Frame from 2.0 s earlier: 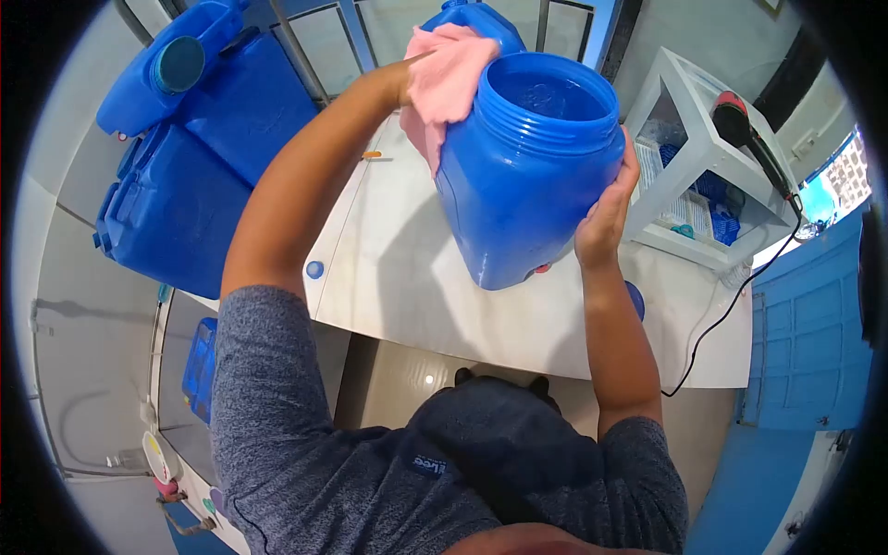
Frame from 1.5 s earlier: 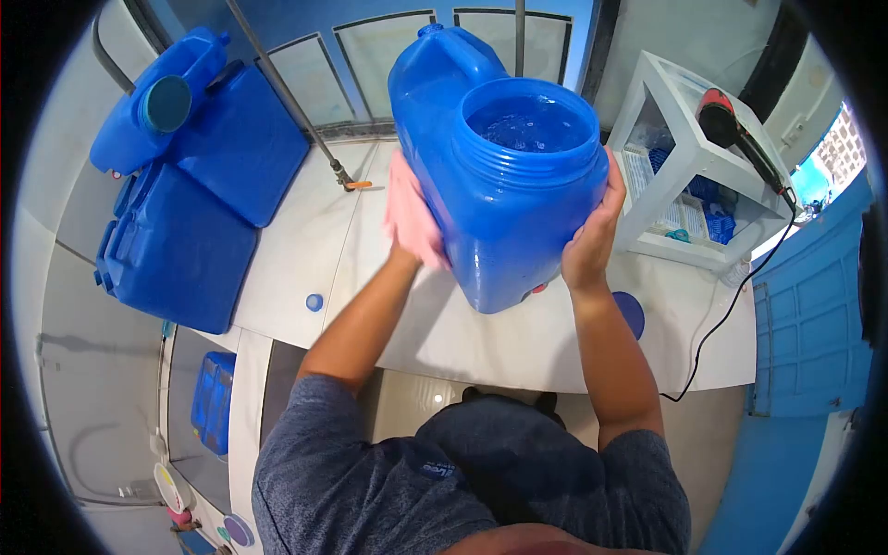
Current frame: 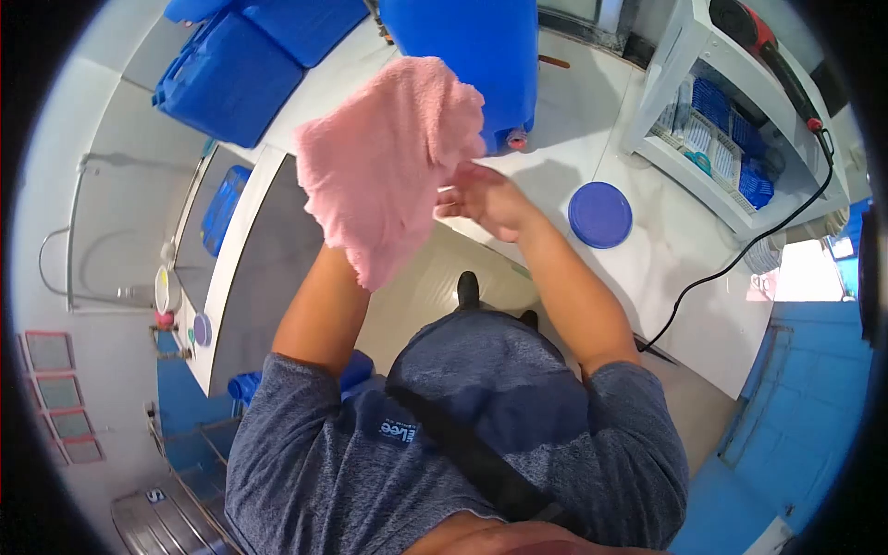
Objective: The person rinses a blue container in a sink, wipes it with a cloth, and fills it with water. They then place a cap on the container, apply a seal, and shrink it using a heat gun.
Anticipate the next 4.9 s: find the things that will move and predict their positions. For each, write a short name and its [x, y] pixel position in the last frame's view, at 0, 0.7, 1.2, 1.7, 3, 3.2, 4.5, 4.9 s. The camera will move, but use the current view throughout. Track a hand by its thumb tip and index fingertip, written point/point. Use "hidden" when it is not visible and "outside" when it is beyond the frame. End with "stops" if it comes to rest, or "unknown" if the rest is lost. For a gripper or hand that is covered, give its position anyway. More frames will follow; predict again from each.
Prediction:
pink cloth: [388, 160] [354, 231] [337, 245] [268, 245] [353, 255] [350, 251] hidden [362, 246]
left hand: [377, 109]/[404, 86] [394, 223]/[392, 210] [254, 274]/[270, 258] [260, 289]/[267, 228] [355, 287]/[365, 272] [332, 262]/[337, 246] [370, 255]/[363, 255] [363, 250]/[358, 235]
right hand: [474, 159]/[454, 154] [341, 259]/[336, 220] [310, 253]/[312, 215] [311, 221]/[277, 227] [347, 271]/[329, 245] [352, 275]/[348, 246] [383, 251]/[382, 247] [372, 254]/[371, 247]

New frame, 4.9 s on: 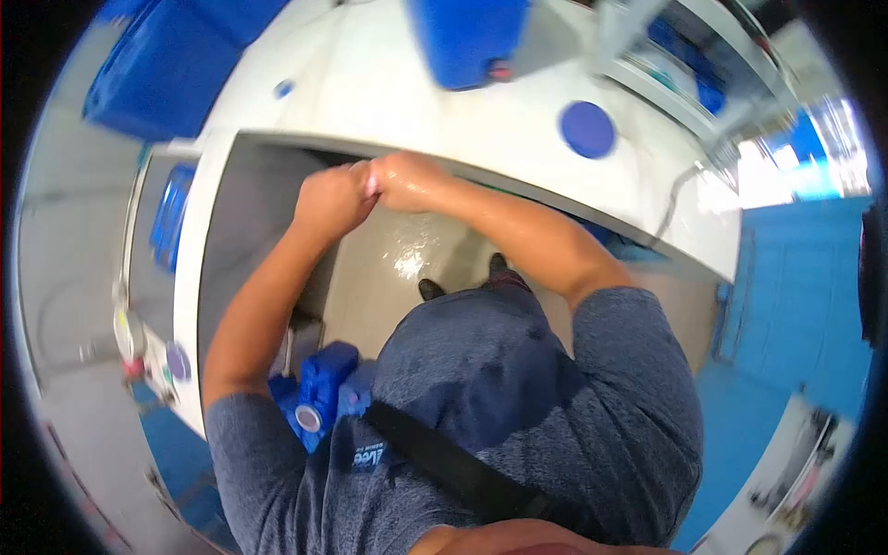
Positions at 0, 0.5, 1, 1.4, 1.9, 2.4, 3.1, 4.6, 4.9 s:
pink cloth: [372, 185] [656, 84] [761, 104] hidden hidden hidden [758, 43] stops
large round purple-blue cap: [587, 129] [587, 129] [587, 129] [587, 129] [587, 129] [587, 129] [559, 90] outside outside
left hand: [377, 187]/[366, 173] [349, 299]/[326, 283] [348, 335]/[340, 320] [306, 334]/[287, 326] [142, 371]/[131, 369] [131, 341]/[119, 343] [497, 98]/[467, 52] outside outside
right hand: [385, 191]/[382, 184] [666, 90]/[684, 84] [802, 69]/[796, 57] [758, 15]/[762, 17] [407, 166]/[411, 153] [460, 188]/[473, 175] [566, 122]/[582, 80] [625, 38]/[627, 38] [636, 27]/[634, 28]

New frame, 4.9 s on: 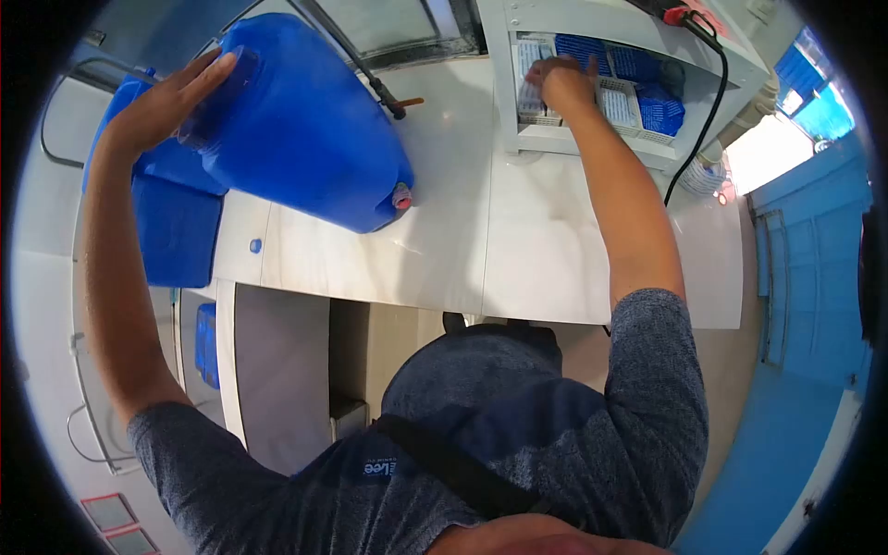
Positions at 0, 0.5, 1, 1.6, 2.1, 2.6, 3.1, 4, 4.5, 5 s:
printed plastic shrink seal band: hidden [525, 122] [509, 167] [249, 271] [218, 68] [192, 132] [219, 115] stops
red and black heat gun: [663, 10] [663, 10] [663, 10] [663, 10] [663, 10] [663, 10] [663, 10] [695, 7] [656, 134] [618, 143]
left hand: [223, 66]/[213, 51] [461, 148]/[468, 154] [516, 175]/[513, 161] [200, 329]/[232, 238] [181, 104]/[193, 81] [161, 175]/[164, 124] [210, 97]/[223, 13] [214, 133]/[252, 27] [216, 121]/[249, 33] [219, 140]/[261, 27]
right hand: [534, 74]/[536, 74] [546, 157]/[541, 146] [540, 186]/[549, 180] [306, 242]/[327, 231] [224, 30]/[253, 21] [213, 115]/[231, 72] outside [587, 18]/outside [513, 257]/[535, 143] [483, 281]/[497, 164]

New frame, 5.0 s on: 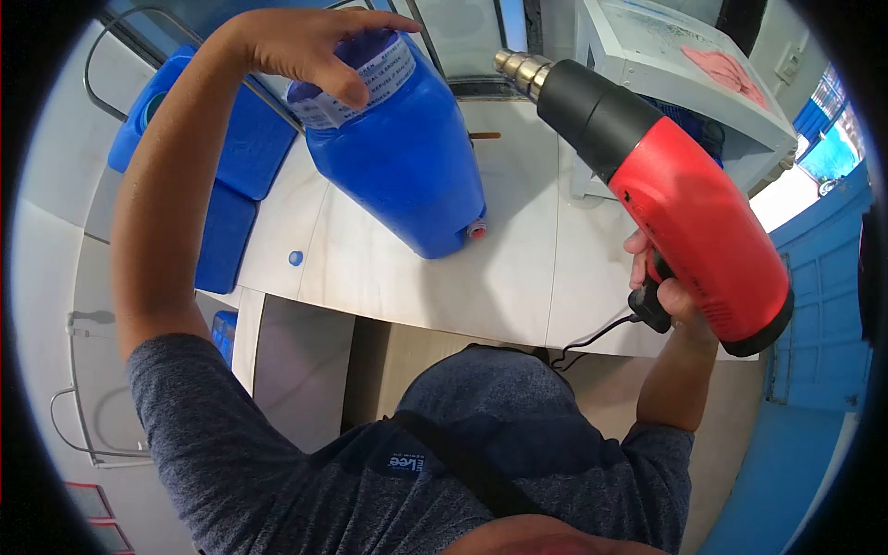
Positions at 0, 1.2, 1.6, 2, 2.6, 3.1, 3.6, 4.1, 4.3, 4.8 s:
red and black heat gun: [669, 194] [642, 206] [647, 211] [628, 218] [601, 226] [598, 189] [627, 178] [624, 154] [611, 177] [606, 156]
left hand: [370, 116]/[411, 18] [380, 83]/[367, 22] [328, 129]/[408, 20] [321, 127]/[410, 27] [320, 125]/[413, 28] stops
right hand: [672, 290]/[651, 205] [639, 289]/[614, 237] [675, 275]/[622, 233] [661, 280]/[617, 238] [636, 275]/[600, 233] [628, 272]/[597, 214] [623, 273]/[599, 215] [633, 258]/[604, 197] [627, 258]/[601, 206] [607, 257]/[592, 219]

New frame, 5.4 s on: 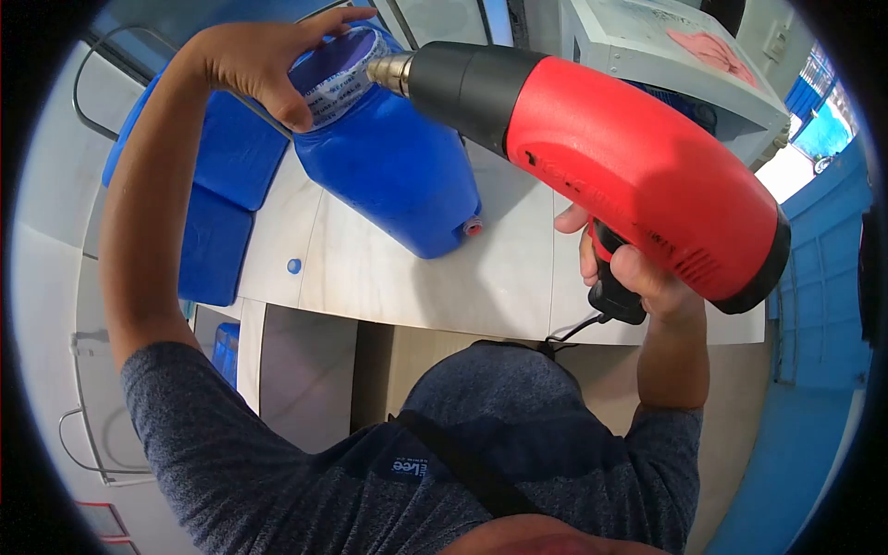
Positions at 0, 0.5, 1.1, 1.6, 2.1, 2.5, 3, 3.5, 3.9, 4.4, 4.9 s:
red and black heat gun: [597, 144] [587, 147] [623, 151] [579, 175] [601, 191] [575, 166] [569, 177] [572, 220] [580, 153] [582, 184] [611, 156]
left hand: [300, 129]/[376, 10] [304, 126]/[367, 10] [341, 105]/[362, 25] [363, 24]/[364, 17] [335, 32]/[335, 32] [359, 30]/[364, 22] [347, 16]/[353, 13] [329, 29]/[330, 36] [358, 28]/[366, 22] [329, 23]/[335, 18] [330, 39]/[332, 33]
right hand: [622, 261]/[588, 184] [622, 268]/[583, 190] [623, 267]/[603, 218] [595, 284]/[581, 213] [606, 310]/[583, 229] [596, 288]/[572, 216] [580, 308]/[556, 214] [578, 327]/[561, 223] [575, 325]/[574, 238] [592, 277]/[560, 218] [591, 301]/[584, 230]

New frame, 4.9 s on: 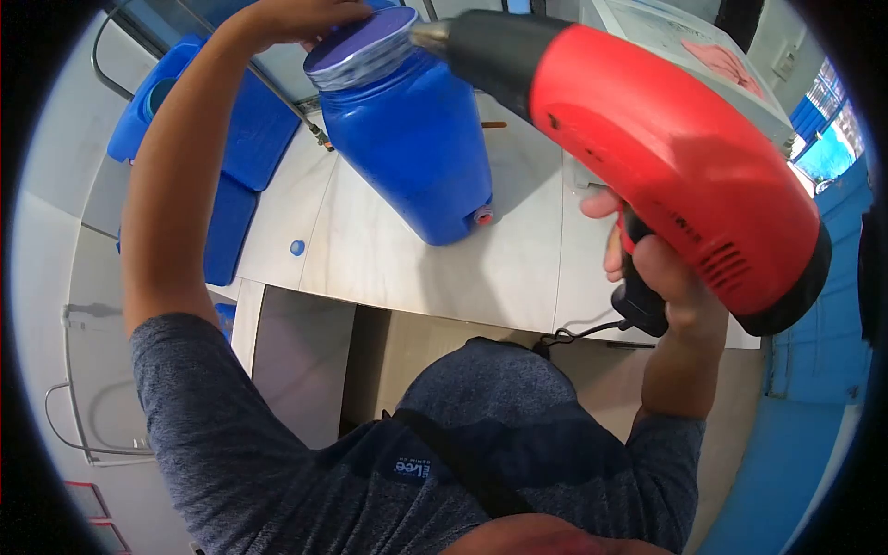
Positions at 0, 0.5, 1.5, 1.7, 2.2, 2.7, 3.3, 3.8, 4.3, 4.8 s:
red and black heat gun: [644, 136] [624, 141] [615, 185] [678, 165] [690, 187] [682, 167] [659, 102] [676, 127] [671, 117] [660, 89]
left hand: [369, 12]/[369, 10] outside outside/[368, 13] outside/[451, 21] [334, 88]/[311, 24] [326, 62]/[304, 2] [401, 69]/outside [341, 103]/[296, 20] [369, 26]/outside [443, 27]/outside
right hand: [622, 270]/[617, 202] [579, 235]/[571, 165] [651, 283]/[610, 197] [684, 266]/[656, 203] [710, 279]/[673, 217] [695, 246]/[657, 223] [682, 172]/[638, 167] [707, 192]/[658, 175] [713, 187]/[657, 164] [703, 159]/[657, 132]

